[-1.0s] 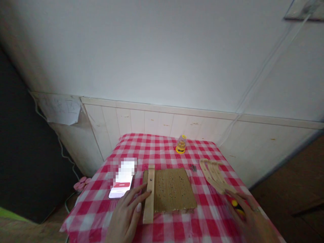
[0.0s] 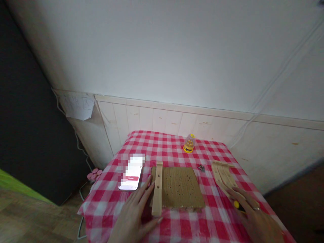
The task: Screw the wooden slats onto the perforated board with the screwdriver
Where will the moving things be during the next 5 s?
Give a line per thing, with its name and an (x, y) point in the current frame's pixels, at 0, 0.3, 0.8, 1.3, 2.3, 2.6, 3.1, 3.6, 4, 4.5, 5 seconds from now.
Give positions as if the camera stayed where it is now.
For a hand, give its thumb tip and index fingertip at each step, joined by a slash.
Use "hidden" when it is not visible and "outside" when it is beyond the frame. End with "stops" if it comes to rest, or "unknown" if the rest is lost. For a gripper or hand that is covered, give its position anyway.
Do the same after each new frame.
yellow and black screwdriver: (241, 207) (242, 204) (167, 173) (163, 174) (156, 176) (156, 177) (157, 175) (157, 181) (167, 173) (230, 175) (248, 209)
left hand: (156, 212)/(155, 183) (159, 207)/(155, 182) (158, 205)/(156, 186) (155, 207)/(156, 186) (156, 206)/(156, 185) (155, 206)/(156, 186) (155, 208)/(156, 186) (154, 206)/(157, 185) (155, 206)/(156, 185) (155, 205)/(156, 186) (155, 208)/(155, 189)
right hand: (237, 202)/(226, 191) (234, 204)/(228, 192) (168, 171)/(162, 170) (164, 170)/(160, 173) (162, 168)/(154, 174) (161, 170)/(156, 172) (163, 168)/(154, 176) (159, 178)/(154, 174) (174, 167)/(167, 168) (243, 170)/(227, 168) (244, 204)/(234, 195)

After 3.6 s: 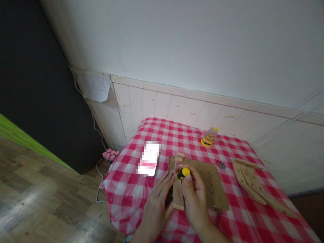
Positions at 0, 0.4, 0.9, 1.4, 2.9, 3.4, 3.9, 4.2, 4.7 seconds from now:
yellow and black screwdriver: (183, 174) (195, 168) (279, 184) (280, 218) (207, 218) (208, 220) (210, 222) (210, 222) (207, 222)
curved wooden slat: (245, 182) (245, 182) (245, 182) (246, 185) (193, 180) (193, 182) (192, 185) stops
left hand: (172, 195)/(177, 176) (172, 195)/(175, 176) (172, 194)/(175, 177) (171, 196)/(173, 179) (189, 236)/(187, 187) (193, 229)/(178, 180) (187, 199)/(183, 173) (188, 200)/(190, 182) (188, 196)/(192, 181)
right hand: (186, 172)/(178, 166) (205, 164)/(194, 162) (304, 182)/(272, 174) (275, 212)/(261, 200) (213, 210)/(196, 199) unknown

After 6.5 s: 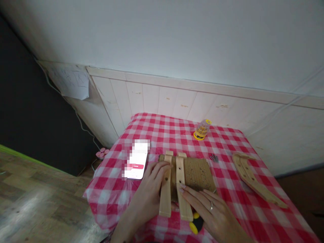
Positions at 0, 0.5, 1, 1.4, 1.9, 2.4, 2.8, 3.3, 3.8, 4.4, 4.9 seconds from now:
yellow and black screwdriver: (196, 224) (197, 223) (196, 223) (196, 226) (197, 226) (240, 174) (219, 153) (213, 153) (218, 150) (204, 178) (194, 179)
left hand: (179, 198)/(174, 168) (183, 208)/(184, 175) (183, 204)/(184, 172) (181, 203)/(184, 178) (182, 203)/(185, 181) (181, 202)/(184, 182) (177, 200)/(182, 180) (178, 201)/(183, 181) (178, 201)/(183, 181) (180, 204)/(183, 181) (178, 204)/(180, 180)
right hand: (205, 201)/(181, 193) (203, 201)/(181, 192) (201, 201)/(180, 192) (202, 203)/(180, 193) (205, 202)/(180, 193) (232, 167)/(219, 158) (218, 153)/(219, 153) (214, 153)/(214, 153) (214, 150)/(214, 149) (189, 178)/(189, 179) (183, 179)/(182, 180)

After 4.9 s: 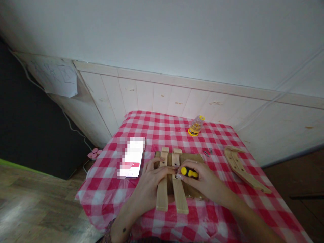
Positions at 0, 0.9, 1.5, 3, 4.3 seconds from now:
yellow and black screwdriver: (189, 173) (187, 174) (209, 175) (182, 188) (213, 164)
right hand: (178, 174)/(178, 175) (177, 176)/(175, 174) (190, 178)/(182, 168) (182, 175)/(174, 179) (226, 163)/(202, 162)

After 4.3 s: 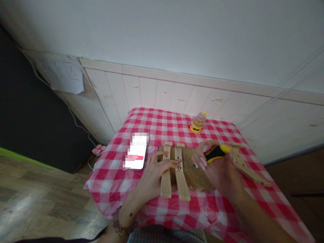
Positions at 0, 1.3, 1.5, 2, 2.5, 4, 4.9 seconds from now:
yellow and black screwdriver: (215, 153) (190, 157) (193, 153) (193, 154) (189, 159) (187, 157) (191, 152)
right hand: (227, 151)/(205, 153) (194, 157)/(188, 151) (203, 147)/(186, 144) (197, 152)/(189, 149) (194, 159)/(188, 156) (193, 154)/(182, 154) (192, 153)/(187, 149)

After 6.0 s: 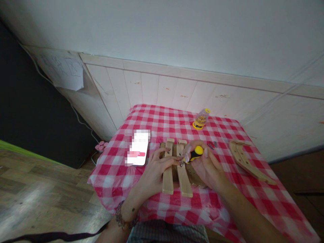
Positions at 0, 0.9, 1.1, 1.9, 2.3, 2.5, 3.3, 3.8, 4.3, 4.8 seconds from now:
right hand: (204, 148)/(190, 153) (199, 141)/(192, 139) (201, 139)/(186, 143) (200, 146)/(191, 146) (195, 143)/(194, 142) (198, 141)/(189, 139) (198, 146)/(191, 145) (201, 145)/(187, 149) (195, 144)/(188, 145) (194, 146)/(189, 146)

